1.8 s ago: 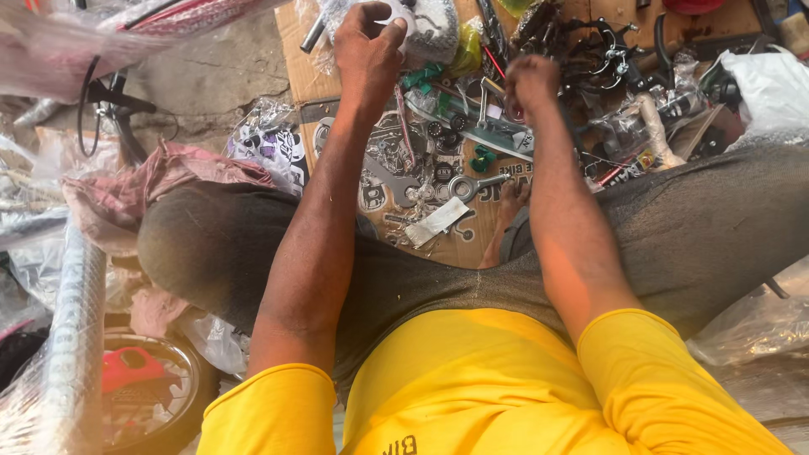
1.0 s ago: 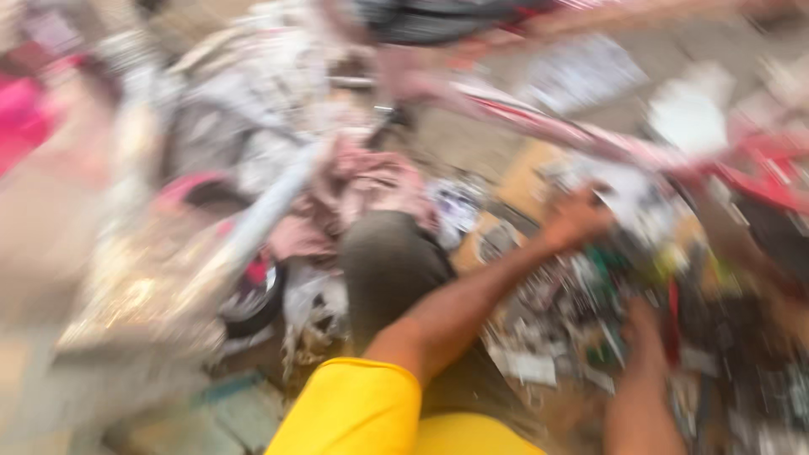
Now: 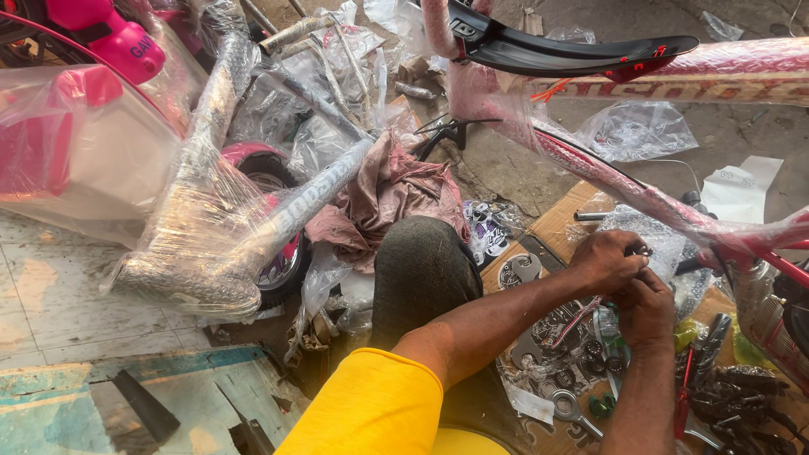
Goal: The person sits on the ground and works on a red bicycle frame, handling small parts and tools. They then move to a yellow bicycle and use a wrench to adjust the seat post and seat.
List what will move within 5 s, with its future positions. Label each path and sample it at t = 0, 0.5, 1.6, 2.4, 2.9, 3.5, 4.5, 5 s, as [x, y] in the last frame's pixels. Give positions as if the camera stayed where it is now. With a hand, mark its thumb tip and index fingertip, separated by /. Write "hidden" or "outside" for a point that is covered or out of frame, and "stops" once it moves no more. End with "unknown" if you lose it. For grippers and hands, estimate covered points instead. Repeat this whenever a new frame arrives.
silver metal seat post tube: [593, 216] [593, 216] [593, 216] [593, 216] [593, 216] [593, 216] [615, 208] [626, 204]
small black seat clamp ring: [637, 250] [636, 241] [644, 277] [685, 307] [698, 327] [672, 317] hidden hidden
small metal wrench: hidden hidden [752, 374] outside hidden hidden hidden hidden
left hand: [643, 262]/[640, 249] [655, 251]/[642, 245] [645, 277]/[669, 268] [693, 317]/[700, 305] [707, 340]/[711, 325] [685, 331]/[685, 317] [586, 228]/[598, 215] [599, 228]/[586, 231]
right hand: [627, 276]/[622, 269] [637, 261]/[622, 271] [741, 374]/[736, 358] outside outside outside [629, 357]/[624, 350] [642, 350]/[639, 341]

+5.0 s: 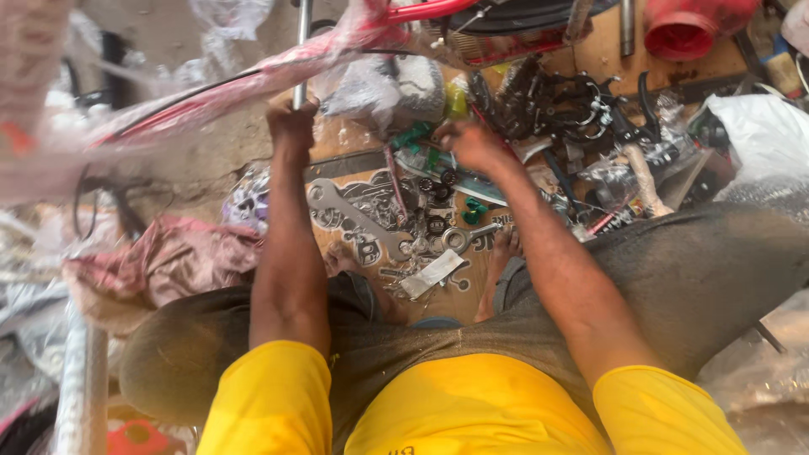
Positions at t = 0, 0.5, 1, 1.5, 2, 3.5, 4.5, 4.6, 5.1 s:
claw hammer with metal handle: hidden hidden hidden hidden hidden outside [452, 73] [454, 69] [488, 46]
silver metal seat post tube: [302, 57] [312, 140] [311, 135] [311, 145] [366, 140] hidden hidden hidden hidden
left hand: [315, 99]/[313, 112] [354, 170]/[357, 172] [354, 178]/[354, 185] [357, 184]/[356, 194] [338, 182]/[317, 176] outside outside outside outside
right hand: [445, 143]/[439, 138] [330, 132]/[314, 154] [298, 113]/[308, 128] [291, 125]/[295, 119] [323, 116]/[324, 123] outside [473, 83]/[483, 70] [469, 85]/[480, 75] [510, 121]/[509, 106]

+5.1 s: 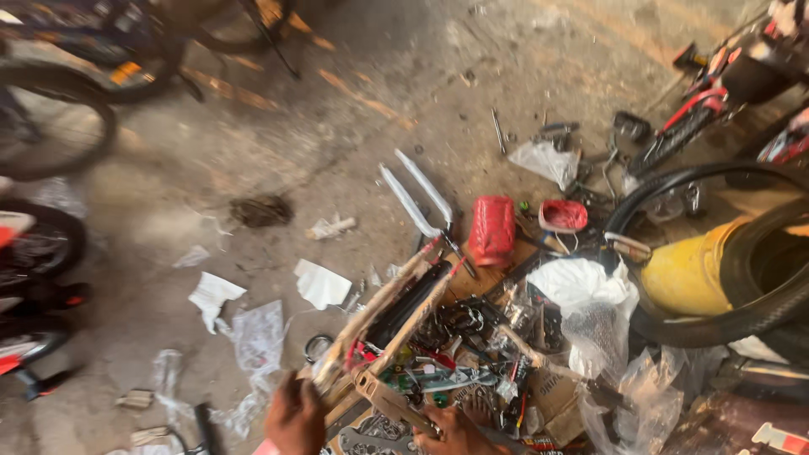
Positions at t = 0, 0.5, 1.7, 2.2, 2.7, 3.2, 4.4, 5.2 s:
claw hammer with metal handle: [402, 407] outside outside outside outside outside outside [599, 375]
left hand: [307, 379]/[296, 369] [305, 384]/[293, 377] outside outside outside outside outside [488, 413]/[453, 381]
right hand: [421, 436]/[419, 425] outside outside outside outside outside outside [613, 430]/[613, 415]

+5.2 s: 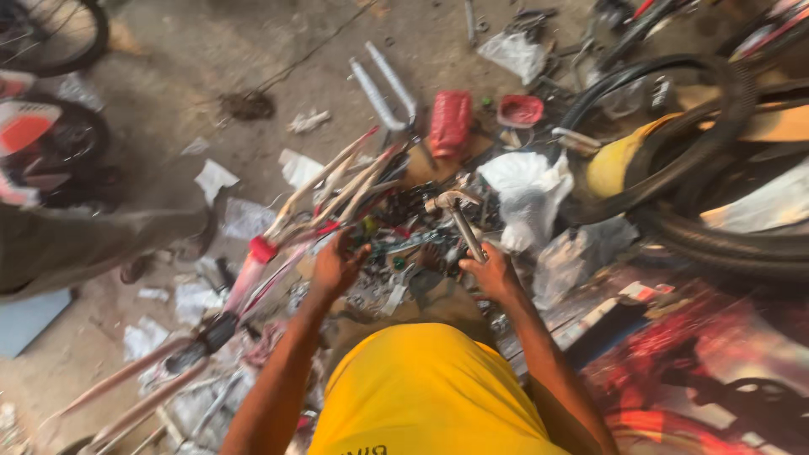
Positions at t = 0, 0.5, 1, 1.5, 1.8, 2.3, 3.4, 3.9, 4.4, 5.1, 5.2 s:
claw hammer with metal handle: [465, 231] [590, 157] outside outside outside outside outside outside outside outside outside
left hand: [366, 246]/[352, 229] [373, 132]/[358, 124] outside outside outside outside outside [200, 84]/[211, 94] [172, 158]/[183, 167] [71, 310]/[85, 319] [43, 333]/[53, 342]
right hand: [464, 265]/[472, 258] [566, 185]/[573, 180] [580, 6]/[593, 1] outside outside outside outside outside outside outside outside

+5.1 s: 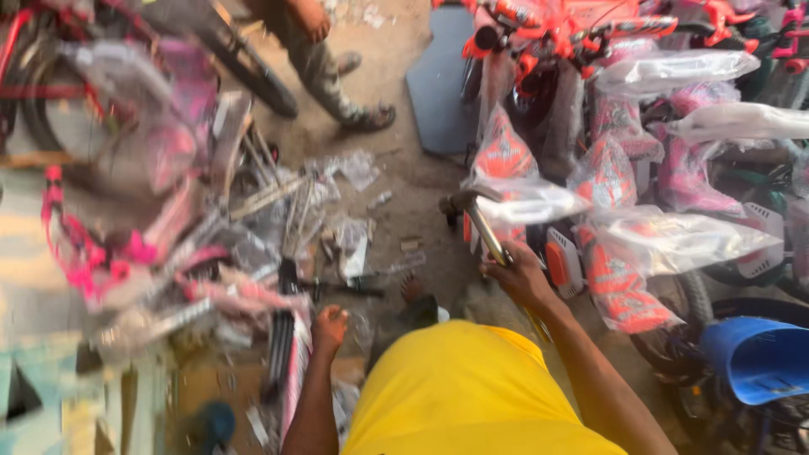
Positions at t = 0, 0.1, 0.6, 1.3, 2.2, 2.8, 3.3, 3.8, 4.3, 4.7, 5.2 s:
claw hammer with metal handle: [489, 238] [486, 222] [480, 134] [477, 50] outside outside outside outside outside outside outside
small black seat clamp ring: hidden hidden [346, 189] [366, 45] outside hidden hidden hidden hidden hidden hidden
left hand: [350, 306]/[341, 301] [344, 272]/[337, 265] [360, 188]/[353, 184] [379, 48]/[377, 43] outside outside outside outside outside outside outside
right hand: [484, 268]/[494, 261] [483, 257]/[493, 248] [468, 154]/[481, 152] [453, 55]/[466, 59] outside outside outside outside outside outside outside

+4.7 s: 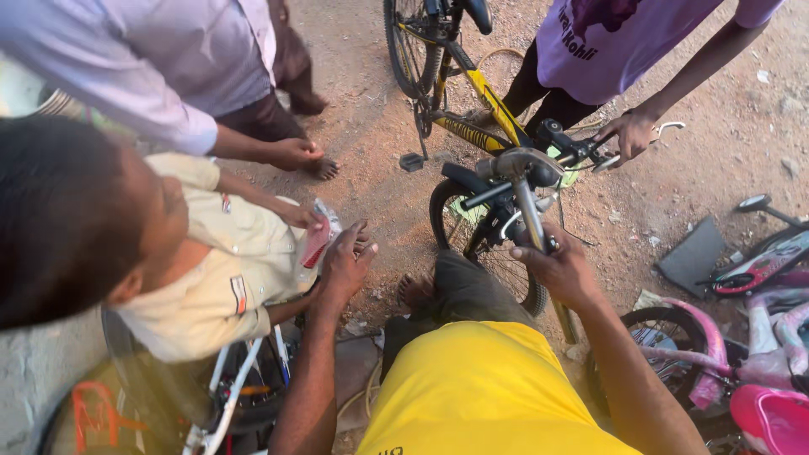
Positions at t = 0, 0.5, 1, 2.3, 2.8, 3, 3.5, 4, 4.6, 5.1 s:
claw hammer with metal handle: [535, 227] [478, 148] [462, 161] [425, 90] [396, 71] [364, 66] [362, 106] [419, 125] hidden hidden
yellow bicycle with black saddle: [483, 107] [483, 107] [483, 107] [483, 107] [467, 112] [463, 110] [462, 107] [465, 107] [458, 89] [457, 99]
left hand: [374, 248]/[362, 222] [341, 161]/[336, 162] [355, 101]/[352, 105] outside [474, 9]/[484, 5] [473, 7]/[482, 4] [476, 5]/[480, 3] outside stops
right hand: [512, 253]/[523, 244] [462, 158]/[467, 160] [444, 161]/[450, 167] [408, 89]/[412, 96] [386, 62]/[390, 75] [361, 61]/[363, 73] [362, 108]/[355, 107] [376, 98]/[375, 94] unknown

